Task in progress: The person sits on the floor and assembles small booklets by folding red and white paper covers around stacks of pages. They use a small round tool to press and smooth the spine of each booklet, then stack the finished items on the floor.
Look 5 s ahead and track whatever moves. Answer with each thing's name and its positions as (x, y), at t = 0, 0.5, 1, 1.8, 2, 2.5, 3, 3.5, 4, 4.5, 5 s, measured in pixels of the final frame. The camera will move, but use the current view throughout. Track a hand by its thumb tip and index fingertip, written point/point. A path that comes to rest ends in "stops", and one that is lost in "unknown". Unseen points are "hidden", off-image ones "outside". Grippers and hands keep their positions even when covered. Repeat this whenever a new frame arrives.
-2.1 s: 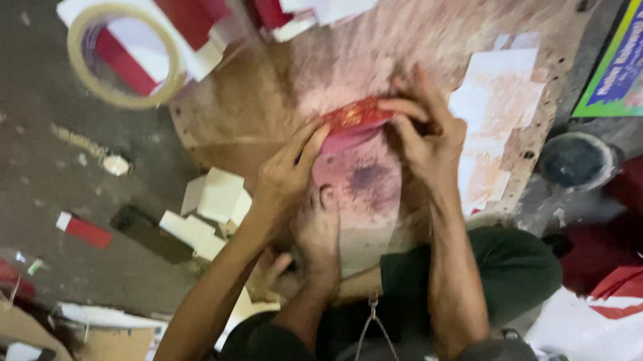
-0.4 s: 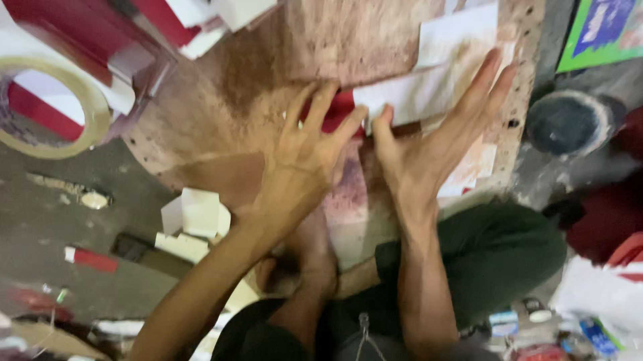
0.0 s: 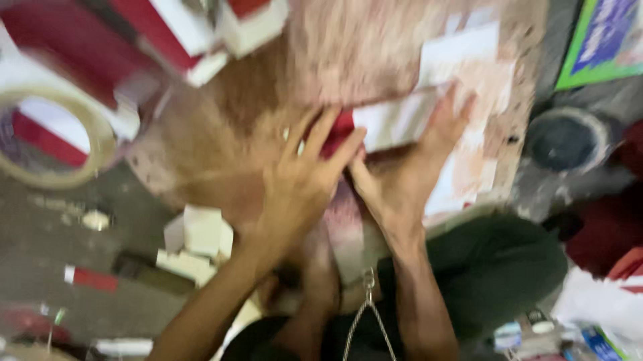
stack of red and white paper blanks: (367, 126) (362, 122) (372, 120) (385, 120) (363, 125) (362, 123) (381, 116) (372, 104) (357, 111) (352, 132) (367, 119)
round black brush with wooden handle: (567, 139) (567, 139) (529, 134) outside (418, 127) (399, 111) (493, 83) (389, 151) (431, 105) (399, 141) (439, 133)
left hand: (341, 153)/(362, 125) (337, 163)/(354, 134) (339, 151)/(358, 121) (364, 154)/(349, 96) (367, 150)/(337, 96) (360, 149)/(341, 100) (365, 143)/(343, 96) (353, 134)/(316, 72) (348, 139)/(326, 96) (353, 153)/(338, 109) (348, 144)/(381, 122)
right hand: (367, 135)/(462, 92) (366, 148)/(435, 110) (569, 147)/(634, 131) (639, 82)/outside (417, 160)/(452, 116) (391, 144)/(419, 108) (465, 121)/(484, 90) (374, 151)/(396, 110) (424, 139)/(451, 106) (386, 173)/(403, 144) (423, 142)/(466, 113)

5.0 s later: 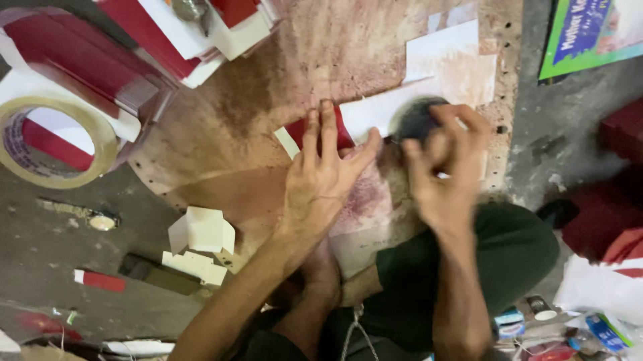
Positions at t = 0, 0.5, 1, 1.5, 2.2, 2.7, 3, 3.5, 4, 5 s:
stack of red and white paper blanks: (357, 120) (337, 123) (362, 110) (369, 120) (363, 125) (367, 128) (366, 129) (402, 96) (387, 110) outside
round black brush with wooden handle: (424, 126) (371, 94) (430, 131) (608, 58) (636, 42) (636, 42) (636, 42) (636, 42) (636, 42) hidden
red and white paper strip: hidden hidden hidden hidden hidden hidden hidden (352, 147) (568, 107) (251, 44)
left hand: (341, 146)/(371, 122) (348, 141)/(322, 98) (354, 135)/(322, 89) (349, 147)/(338, 132) (344, 140)/(336, 105) (342, 141)/(337, 128) (336, 143)/(342, 114) (361, 148)/(338, 114) (347, 118)/(378, 68) outside
right hand: (412, 138)/(450, 106) (370, 127)/(383, 88) (424, 128)/(465, 102) (563, 96)/(578, 81) (373, 183)/(360, 131) (347, 170)/(415, 87) (432, 133)/(495, 93) (369, 165)/(466, 72) (557, 137)/(633, 106) (271, 108)/outside

